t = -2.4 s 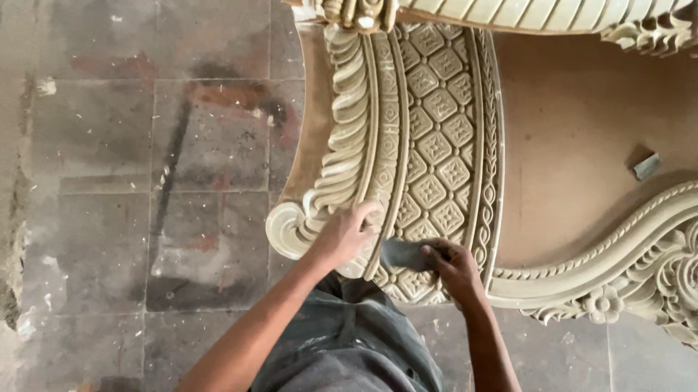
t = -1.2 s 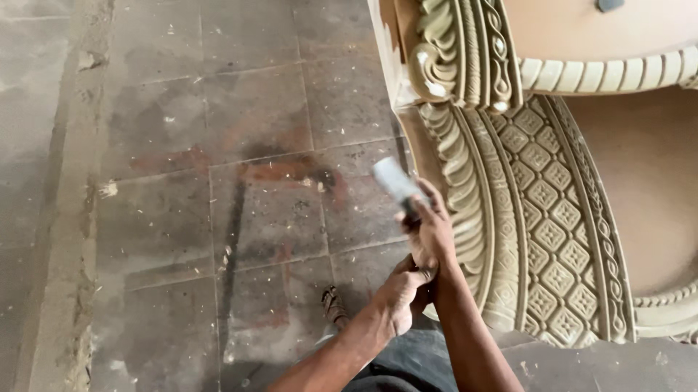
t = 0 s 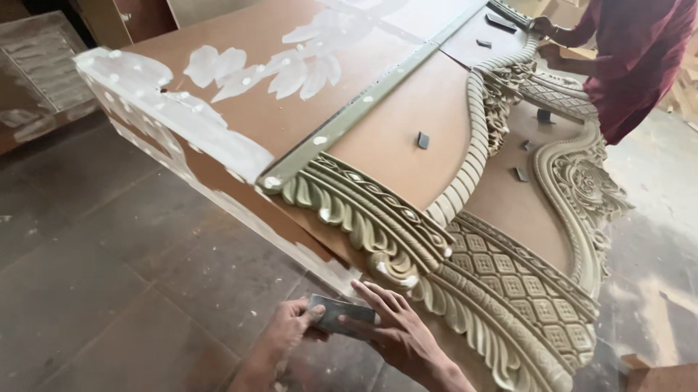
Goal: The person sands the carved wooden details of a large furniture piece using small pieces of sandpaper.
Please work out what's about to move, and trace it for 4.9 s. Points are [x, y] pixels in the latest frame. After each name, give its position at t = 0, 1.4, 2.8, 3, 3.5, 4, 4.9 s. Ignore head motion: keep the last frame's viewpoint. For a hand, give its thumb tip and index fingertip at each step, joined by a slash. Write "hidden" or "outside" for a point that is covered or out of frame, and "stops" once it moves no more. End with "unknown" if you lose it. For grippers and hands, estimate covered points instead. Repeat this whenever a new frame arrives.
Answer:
folded gray sandpaper piece: [342, 316] [321, 370] outside outside outside outside outside
left hand: [320, 305]/[326, 314] [306, 379]/[304, 371] [547, 382]/[563, 375] [553, 381]/[570, 375] [554, 382]/[568, 373] [557, 381]/[573, 373] [559, 376]/[573, 369]
right hand: [362, 340]/[339, 318] [316, 377]/[327, 355] outside outside outside outside outside

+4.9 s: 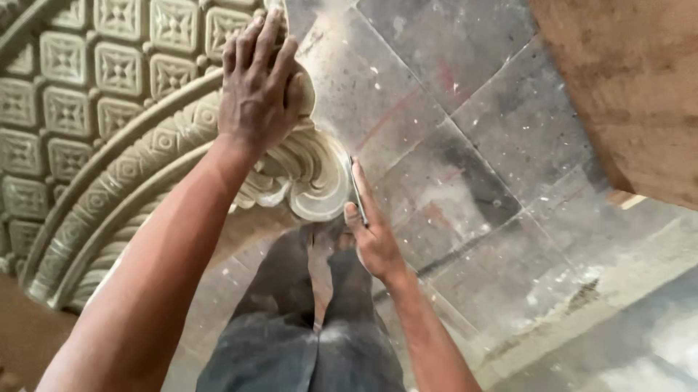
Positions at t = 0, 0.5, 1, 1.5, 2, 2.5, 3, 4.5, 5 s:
folded gray sandpaper piece: [357, 191] [342, 162] [387, 154] [366, 195] [348, 169] [335, 154] [335, 153] [339, 134] [331, 156]
right hand: [346, 197]/[355, 157] [334, 163]/[338, 133] [379, 178]/[376, 156] [369, 218]/[366, 171] [342, 189]/[339, 135] [341, 164]/[342, 160] [345, 165]/[353, 162] [349, 145]/[348, 153] [339, 166]/[332, 134]

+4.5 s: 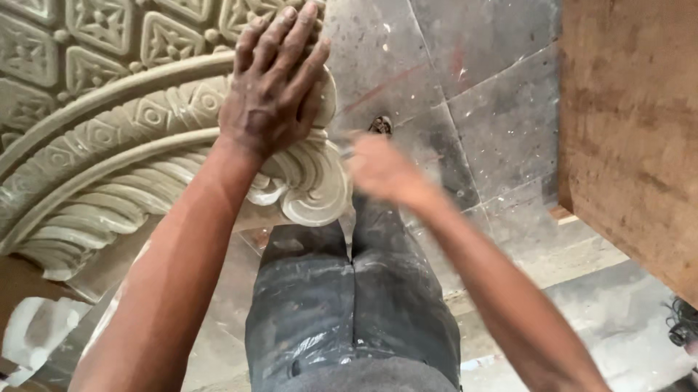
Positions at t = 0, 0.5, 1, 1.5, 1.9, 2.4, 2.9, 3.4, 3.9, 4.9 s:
folded gray sandpaper piece: [349, 149] [338, 180] [340, 136] [342, 137] [351, 140] [340, 142] [379, 150] [381, 135] [332, 147] [382, 140]
left hand: [315, 82]/[318, 47] [316, 85]/[321, 48] [313, 89]/[315, 48] [310, 88]/[310, 49] [310, 90]/[307, 49] [303, 89]/[311, 50] [307, 83]/[315, 47] [303, 86]/[315, 51] [301, 84]/[313, 47] [308, 82]/[313, 47]
right hand: [358, 168]/[352, 167] [345, 196]/[344, 155] [344, 125]/[348, 108] [346, 113]/[350, 111] [365, 125]/[354, 118] [351, 124]/[353, 117] [374, 157]/[372, 141] [383, 148]/[392, 116] [336, 155]/[324, 123] [377, 152]/[360, 118]

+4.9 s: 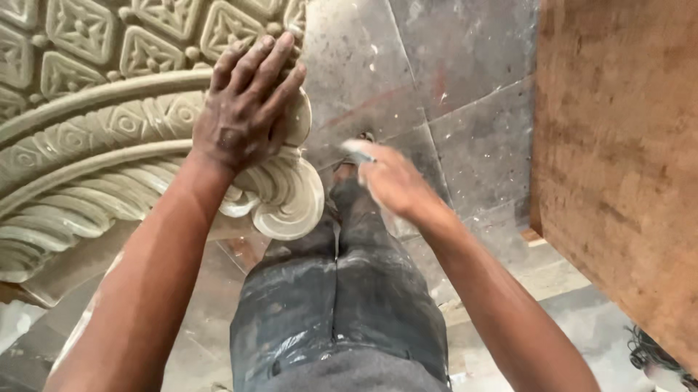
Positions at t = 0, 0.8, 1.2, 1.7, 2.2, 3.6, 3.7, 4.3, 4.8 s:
folded gray sandpaper piece: [358, 154] [362, 144] [307, 156] [316, 157] [312, 163] [317, 138] [314, 136] [298, 145] [318, 124]
left hand: [289, 94]/[296, 61] [282, 97]/[294, 62] [286, 97]/[293, 60] [288, 96]/[292, 52] [287, 107]/[294, 59] [274, 89]/[294, 62] [274, 87]/[293, 61] [275, 79]/[293, 54] [272, 86]/[294, 60]
right hand: [352, 165]/[338, 130] [352, 174]/[338, 141] [315, 176]/[308, 153] [326, 171]/[322, 157] [327, 180]/[317, 152] [302, 142]/[317, 117] [299, 145]/[320, 120] [276, 148]/[307, 113] [293, 137]/[319, 109]

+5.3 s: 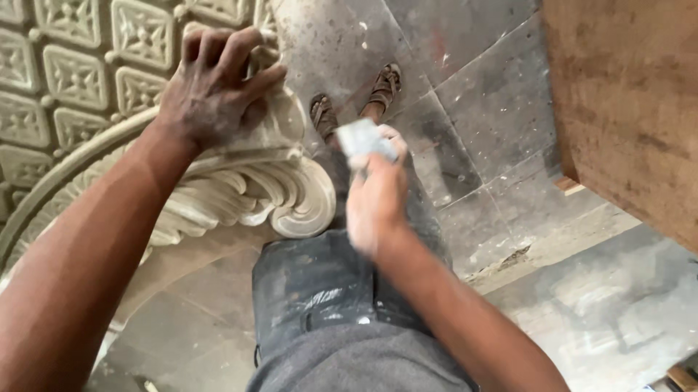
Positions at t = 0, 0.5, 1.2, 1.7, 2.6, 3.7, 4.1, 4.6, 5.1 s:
folded gray sandpaper piece: [364, 140] [351, 143] [307, 127] [304, 141] [303, 150] [301, 109] [286, 110] [302, 119] [299, 113]
left hand: [263, 99]/[276, 76] [254, 101]/[272, 81] [257, 102]/[273, 80] [263, 104]/[276, 82] [262, 104]/[277, 81] [251, 102]/[275, 82] [265, 91]/[275, 55] [262, 98]/[264, 53] [262, 90]/[253, 54]
right hand: [351, 160]/[365, 131] [336, 160]/[355, 127] [288, 139]/[307, 100] [293, 156]/[309, 92] [295, 166]/[299, 91] [313, 156]/[321, 91] [300, 137]/[290, 115] [323, 132]/[316, 120] [320, 125]/[309, 98]

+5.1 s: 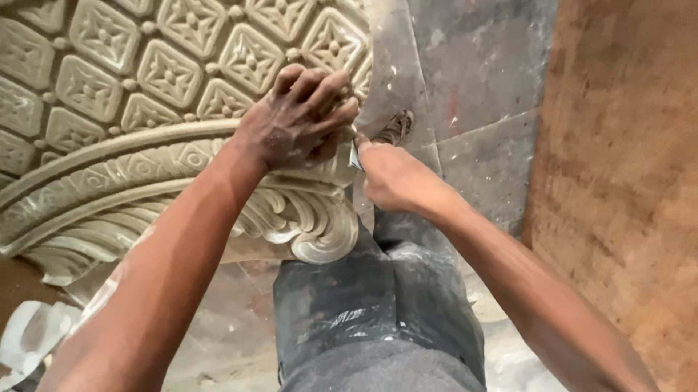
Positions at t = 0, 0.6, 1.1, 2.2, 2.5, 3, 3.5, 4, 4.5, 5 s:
folded gray sandpaper piece: [356, 156] [359, 152] [360, 188] [368, 142] [371, 139] [362, 133] [422, 120] [406, 116] [351, 150] [363, 141]
left hand: [340, 134]/[350, 107] [340, 136]/[353, 106] [340, 130]/[351, 107] [336, 126]/[344, 95] [338, 125]/[343, 94] [335, 128]/[342, 96] [329, 129]/[342, 98] [337, 118]/[344, 99] [335, 120]/[347, 96] [327, 117]/[340, 97]
right hand: [373, 173]/[366, 144] [383, 165]/[363, 124] [366, 197]/[364, 160] [373, 123]/[374, 116] [376, 122]/[378, 121] [369, 118]/[368, 115] [411, 132]/[416, 120] [384, 130]/[394, 101] [357, 163]/[360, 126] [376, 153]/[368, 130]

